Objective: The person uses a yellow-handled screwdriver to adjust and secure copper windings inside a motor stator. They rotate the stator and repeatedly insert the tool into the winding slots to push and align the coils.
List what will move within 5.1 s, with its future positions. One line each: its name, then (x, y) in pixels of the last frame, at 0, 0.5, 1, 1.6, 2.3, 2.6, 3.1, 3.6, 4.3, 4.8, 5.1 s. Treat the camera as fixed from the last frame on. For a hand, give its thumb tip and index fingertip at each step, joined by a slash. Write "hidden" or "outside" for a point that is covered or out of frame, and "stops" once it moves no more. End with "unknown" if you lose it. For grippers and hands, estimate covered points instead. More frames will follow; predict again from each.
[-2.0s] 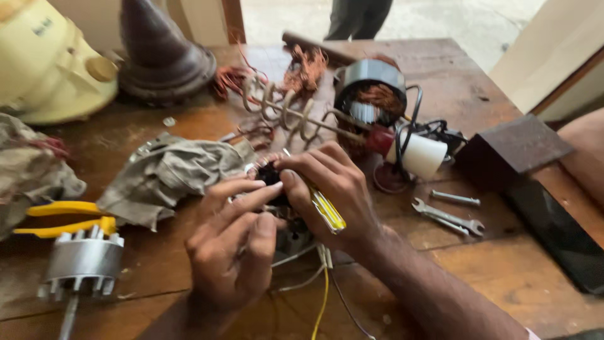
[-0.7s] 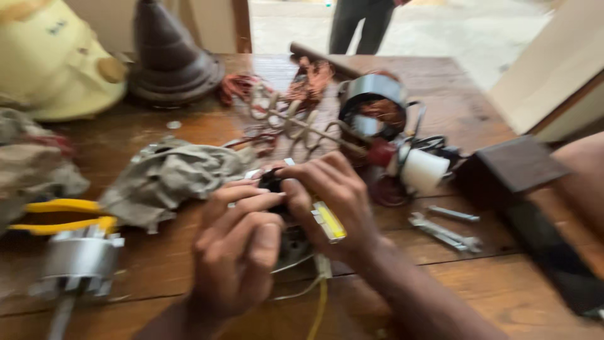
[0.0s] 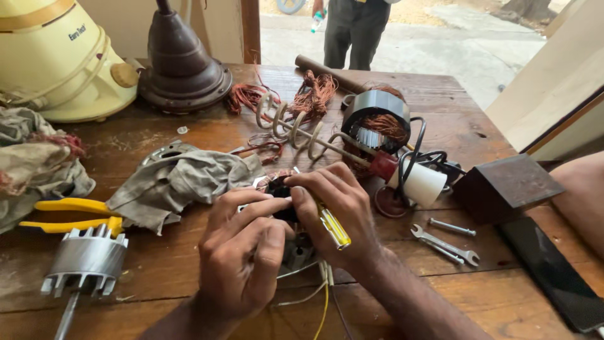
yellow-handled screwdriver: (327, 220) (326, 220) (326, 220) (325, 220) (325, 219) (325, 219) (330, 208) (383, 158) (340, 178) (344, 173) (346, 175)
left hand: (275, 229)/(283, 228) (281, 228)/(284, 226) (290, 227)/(284, 224) (293, 230)/(287, 224) (286, 234)/(287, 226) (285, 230)/(286, 225) (274, 224)/(284, 205) (296, 238)/(279, 223) (294, 246)/(292, 205) (296, 244)/(292, 208) (296, 244)/(291, 193)
right hand: (297, 192)/(292, 182) (297, 192)/(292, 181) (297, 193)/(292, 181) (296, 192)/(291, 181) (296, 194)/(293, 181) (298, 193)/(293, 181) (312, 183)/(333, 169) (362, 143)/(367, 126) (323, 206)/(328, 183) (329, 192)/(332, 175) (329, 193)/(334, 176)

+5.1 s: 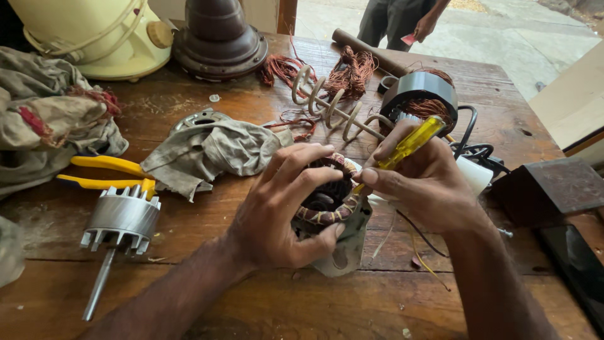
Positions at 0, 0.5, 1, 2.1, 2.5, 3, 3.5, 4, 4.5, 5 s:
yellow-handled screwdriver: (393, 160) (400, 159) (399, 140) (381, 173) (383, 178) (385, 187) (381, 181) (415, 156) (411, 167) (401, 161)
copper-wound motor stator on metal bracket: (325, 200) (333, 208) (334, 206) (321, 200) (321, 202) (322, 203) (330, 210) (339, 225) (336, 222) (334, 214)
left hand: (332, 226)/(333, 173) (355, 247)/(327, 199) (329, 207)/(316, 168) (313, 183)/(319, 155) (314, 187)/(321, 156) (312, 189)/(321, 156) (321, 200)/(316, 148) (333, 205)/(323, 152) (330, 194)/(322, 157) (324, 186)/(326, 166)
right hand: (373, 176)/(379, 160) (391, 179)/(388, 160) (379, 159)/(375, 145) (349, 178)/(347, 163) (354, 187)/(348, 172) (348, 187)/(344, 171) (343, 171)/(342, 160) (376, 143)/(379, 142) (370, 151)/(377, 159) (363, 167)/(357, 161)

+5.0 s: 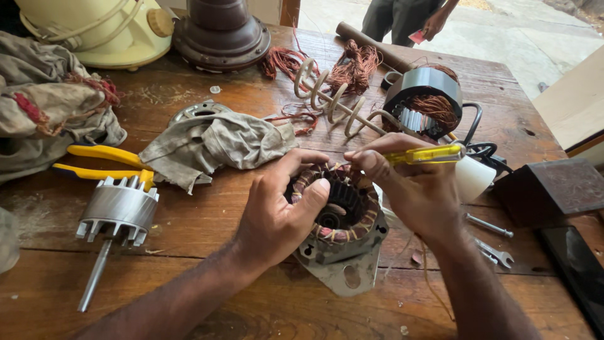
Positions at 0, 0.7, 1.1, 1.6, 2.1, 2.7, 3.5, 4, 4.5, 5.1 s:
yellow-handled screwdriver: (404, 158) (394, 163) (402, 145) (433, 147) (404, 166) (410, 176) (411, 180) stops
copper-wound motor stator on metal bracket: (335, 210) (336, 206) (335, 210) (342, 217) (345, 218) (343, 216) (346, 219) stops
left hand: (325, 181)/(328, 161) (324, 183)/(321, 159) (328, 190)/(329, 161) (335, 188)/(337, 163) (330, 189)/(327, 160) (331, 184)/(331, 165) (338, 196)/(337, 181) stops
right hand: (365, 162)/(359, 156) (363, 166)/(352, 157) (378, 139)/(359, 137) (420, 126)/(393, 130) (374, 170)/(362, 157) (387, 189)/(377, 180) (384, 197)/(375, 183) (384, 200)/(374, 184) (389, 203)/(373, 184) (387, 208)/(374, 187)

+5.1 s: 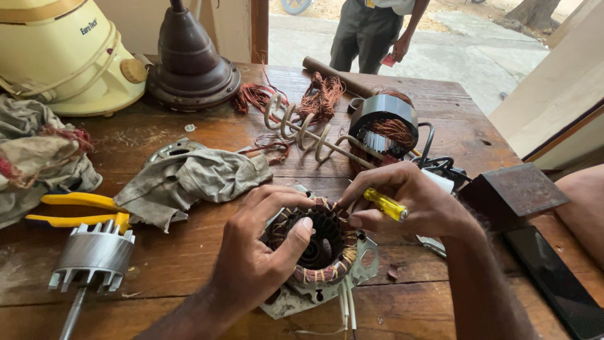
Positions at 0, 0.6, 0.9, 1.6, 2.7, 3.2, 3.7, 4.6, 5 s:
yellow-handled screwdriver: (376, 199) (379, 202) (379, 201) (380, 200) (374, 187) (376, 176) (390, 155) (380, 153) (359, 170)
copper-wound motor stator on metal bracket: (314, 245) (314, 245) (313, 243) (314, 244) (318, 230) (310, 200) (304, 190) (306, 199) (299, 200)
left hand: (306, 224)/(306, 206) (306, 227)/(308, 207) (307, 225)/(308, 205) (305, 224)/(306, 205) (331, 265)/(301, 169) (306, 228)/(282, 163) (314, 224)/(300, 189) (308, 217)/(297, 196) (308, 218)/(291, 207)
right hand: (356, 227)/(342, 208) (361, 227)/(345, 212) (361, 226)/(345, 209) (363, 224)/(344, 210) (351, 203)/(338, 194) (348, 180)/(342, 180) (372, 147)/(362, 134) (345, 162)/(352, 151) (330, 168)/(341, 159)

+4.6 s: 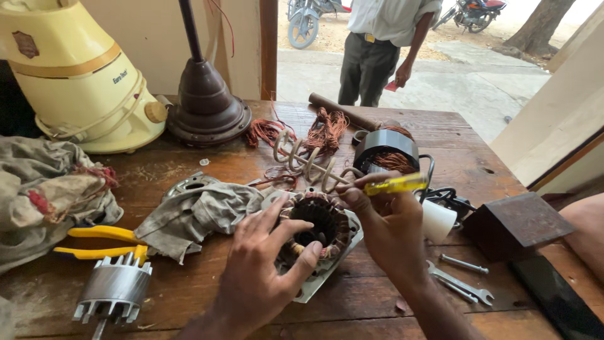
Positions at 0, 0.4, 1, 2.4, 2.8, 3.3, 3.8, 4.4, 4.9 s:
yellow-handled screwdriver: (382, 187) (363, 203) (365, 206) (363, 205) (364, 205) (366, 207) (368, 205) stops
copper-wound motor stator on metal bracket: (313, 231) (307, 232) (311, 246) stops
left hand: (316, 249)/(305, 228) (316, 250)/(300, 239) (311, 256)/(303, 253) (309, 248)/(282, 198) (309, 247)/(290, 206) (310, 249)/(293, 208) (309, 248)/(292, 211) (303, 252)/(290, 209) (302, 252)/(293, 210)
right hand: (350, 196)/(356, 185) (336, 201)/(346, 193) (334, 202)/(340, 190) (333, 208)/(341, 197) (338, 204)/(344, 197) (339, 208)/(346, 201) (335, 206)/(346, 199) (332, 205)/(343, 201) (331, 205)/(341, 200)

